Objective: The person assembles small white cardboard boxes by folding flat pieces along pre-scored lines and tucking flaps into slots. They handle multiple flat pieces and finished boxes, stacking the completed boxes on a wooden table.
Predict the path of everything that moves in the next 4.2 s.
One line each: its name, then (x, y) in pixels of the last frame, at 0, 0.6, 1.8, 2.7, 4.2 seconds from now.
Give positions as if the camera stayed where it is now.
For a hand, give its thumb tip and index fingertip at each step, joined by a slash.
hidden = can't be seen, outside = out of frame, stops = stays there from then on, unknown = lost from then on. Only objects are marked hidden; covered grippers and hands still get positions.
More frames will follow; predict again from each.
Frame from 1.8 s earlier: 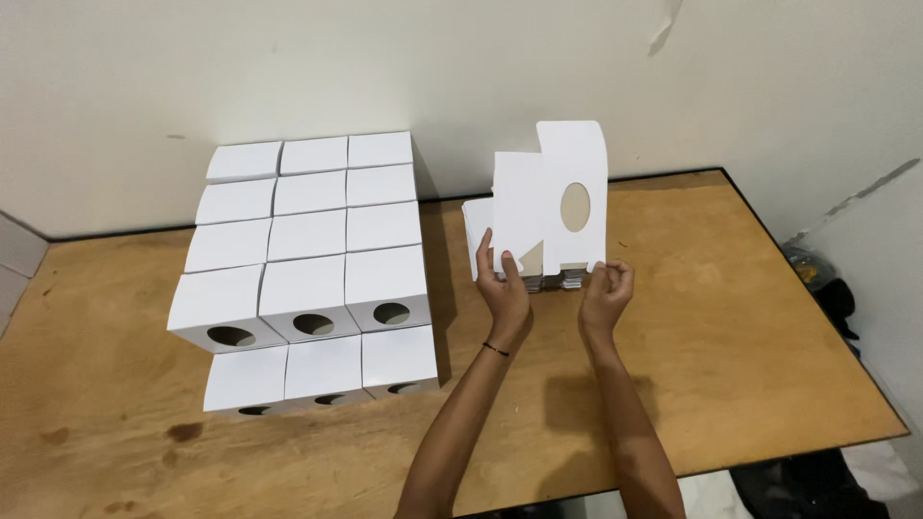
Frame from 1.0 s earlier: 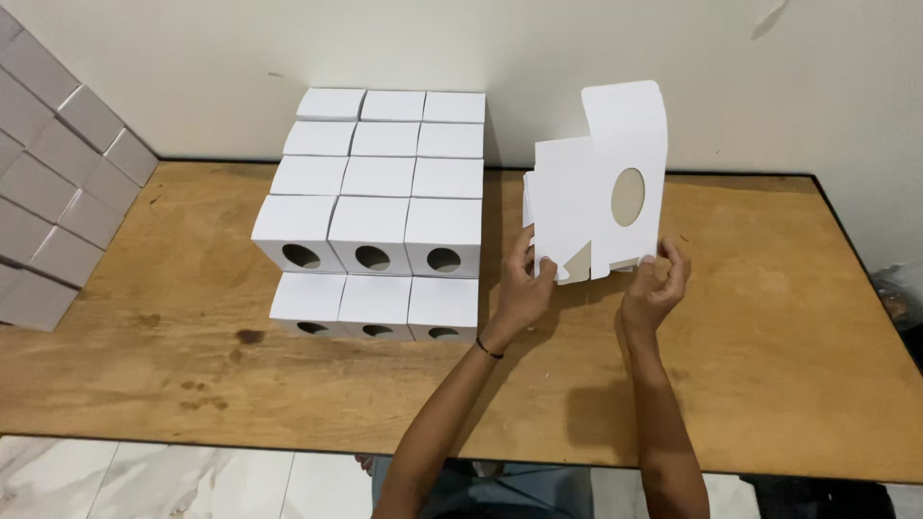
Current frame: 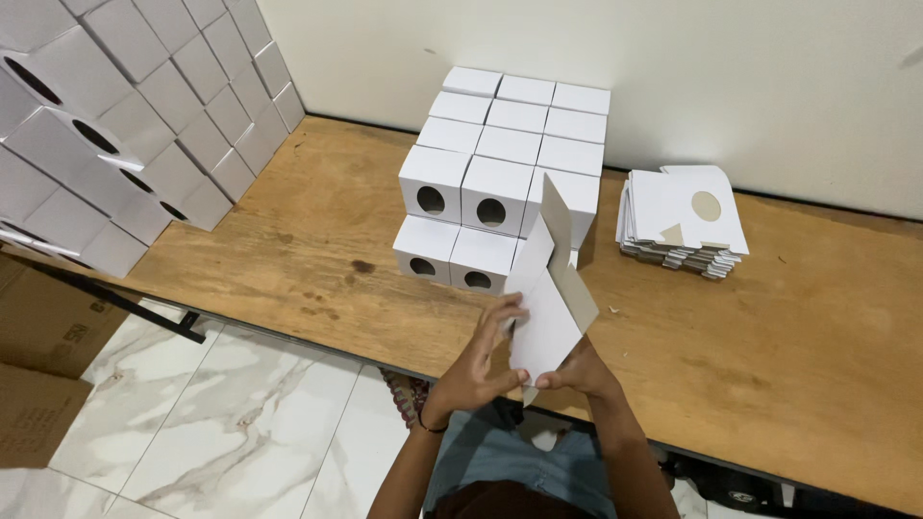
white cardboard box with oval window: (548, 300) (516, 294) (533, 293) (531, 269) (541, 263)
left hand: (533, 374)/(530, 314) (489, 312)/(494, 315) (462, 279)/(481, 292) (464, 283)/(484, 286) (538, 313)/(485, 259)
right hand: (528, 386)/(542, 303) (525, 321)/(548, 289) (592, 269)/(586, 268) (593, 268)/(583, 264) (553, 300)/(574, 256)

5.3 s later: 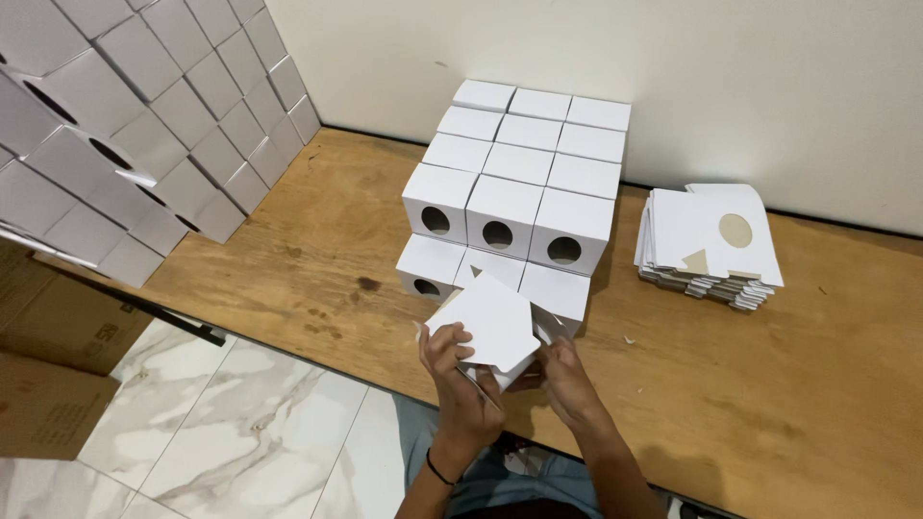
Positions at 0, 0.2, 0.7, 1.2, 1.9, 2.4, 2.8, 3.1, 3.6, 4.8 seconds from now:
white cardboard box with oval window: (490, 329) (477, 341) (478, 357) (529, 387) (547, 398) (538, 389) (543, 398) (546, 398) (542, 371) (551, 374)
left hand: (471, 369)/(474, 358) (440, 367)/(427, 340) (461, 342)/(435, 318) (507, 354)/(502, 379) (538, 362)/(533, 380) (521, 362)/(511, 383) (514, 360)/(502, 383) (517, 364)/(509, 381) (529, 401)/(505, 321) (552, 417)/(541, 344)
right hand: (537, 339)/(547, 349) (515, 364)/(546, 327) (503, 377)/(504, 365) (542, 353)/(540, 366) (544, 368)/(543, 380) (554, 374)/(562, 389) (566, 375)/(578, 398) (570, 372)/(582, 395) (584, 371)/(577, 359) (582, 332)/(604, 367)

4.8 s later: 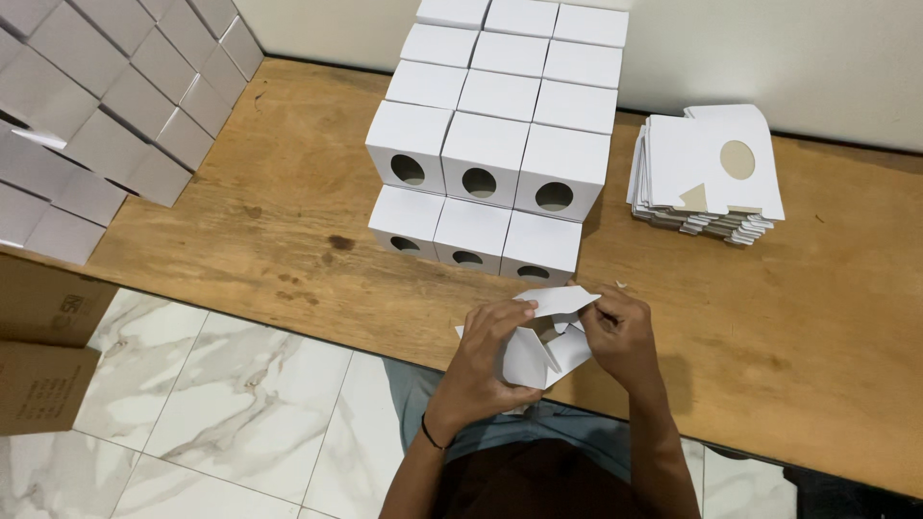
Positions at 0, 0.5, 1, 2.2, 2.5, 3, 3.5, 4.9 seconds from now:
white cardboard box with oval window: (545, 343) (536, 335) (535, 329) (563, 352) (564, 345) (546, 344) (541, 347) (554, 352)
left hand: (547, 387)/(534, 315) (540, 376)/(520, 305) (538, 374)/(517, 300) (551, 399)/(551, 336) (527, 352)/(543, 342) (498, 325)/(507, 292) (490, 313)/(501, 293) (535, 403)/(496, 286)
right hand: (576, 295)/(601, 331) (577, 308)/(565, 303) (582, 320)/(567, 291) (590, 297)/(567, 299) (588, 293)/(571, 304) (561, 325)/(548, 317) (549, 329)/(538, 317) (575, 312)/(567, 304)

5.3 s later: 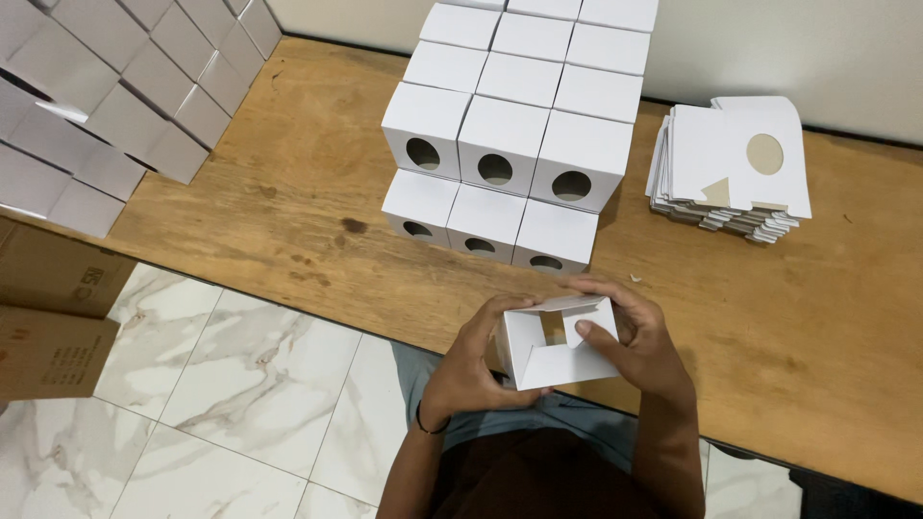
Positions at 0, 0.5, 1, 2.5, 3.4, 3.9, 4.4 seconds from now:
white cardboard box with oval window: (557, 343) (555, 340) (545, 318) (489, 302) (489, 300) (488, 302) (476, 304)
left hand: (547, 396)/(531, 302) (557, 393)/(534, 304) (522, 334)/(478, 265) (479, 316)/(481, 307) (483, 314)/(491, 334) (481, 314)/(488, 336) (464, 317)/(468, 337)
right hand: (576, 324)/(572, 285) (580, 318)/(566, 268) (595, 313)/(588, 286) (543, 316)/(537, 275) (519, 330)/(524, 321) (510, 338)/(507, 321) (507, 333)/(503, 281)

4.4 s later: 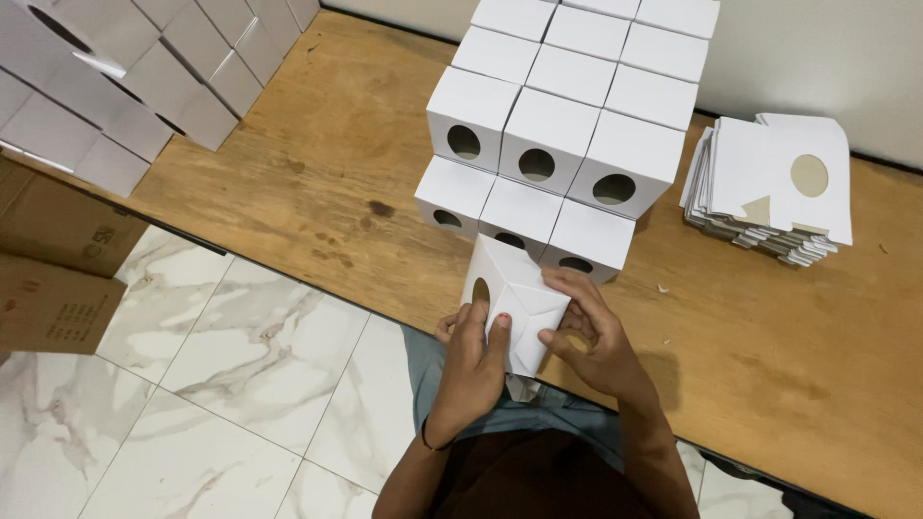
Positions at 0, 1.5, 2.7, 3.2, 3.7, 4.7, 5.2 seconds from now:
white cardboard box with oval window: (513, 303) (460, 289) (525, 286) (553, 316) (551, 335) (539, 322) (534, 325)
left hand: (501, 314)/(502, 335) (507, 326)/(470, 305) (551, 337)/(538, 324) (533, 375)/(478, 271) (558, 387)/(507, 281) (552, 364)/(501, 276) (542, 360)/(498, 271)
right hand: (543, 334)/(544, 281) (530, 319)/(521, 275) (614, 317)/(560, 265) (576, 364)/(572, 268) (567, 340)/(559, 334) (547, 331)/(542, 332) (549, 345)/(550, 349)

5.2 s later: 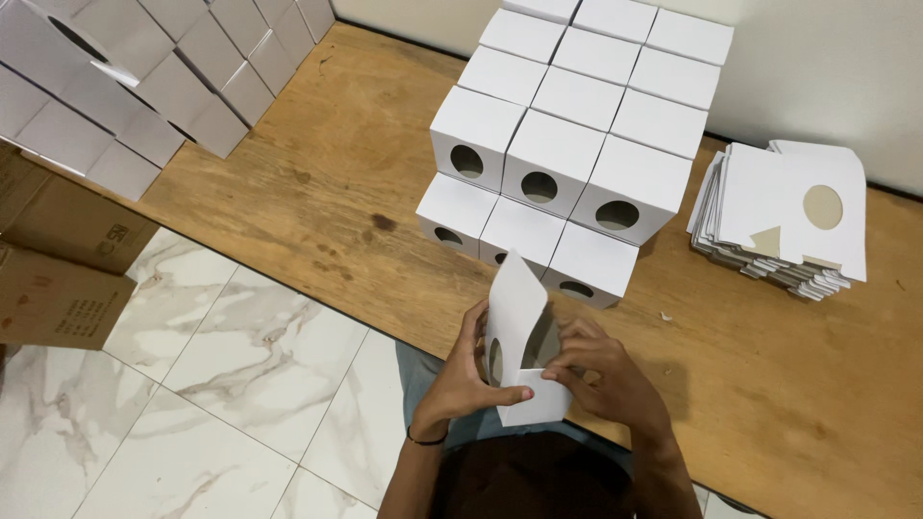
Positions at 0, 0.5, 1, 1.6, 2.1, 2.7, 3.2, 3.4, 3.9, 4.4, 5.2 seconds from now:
white cardboard box with oval window: (526, 355) (529, 362) (537, 376) (519, 388) (529, 396) (533, 394) (525, 382) (527, 382) (523, 378) (527, 372) (531, 353)
left hand: (532, 393)/(493, 296) (521, 391)/(495, 297) (516, 419)/(515, 305) (502, 385)/(522, 316) (513, 407)/(533, 343) (511, 395)/(541, 345) (501, 383)/(528, 326) (504, 386)/(532, 328) (499, 379)/(525, 317) (509, 393)/(520, 320) (473, 329)/(501, 297)
right hand: (540, 377)/(542, 380) (566, 364)/(552, 335) (576, 334)/(580, 300) (545, 345)/(539, 339) (551, 361)/(550, 332) (555, 345)/(559, 335) (566, 350)/(565, 331) (577, 349)/(584, 336) (572, 352)/(570, 358) (571, 356)/(568, 324) (573, 370)/(562, 298)

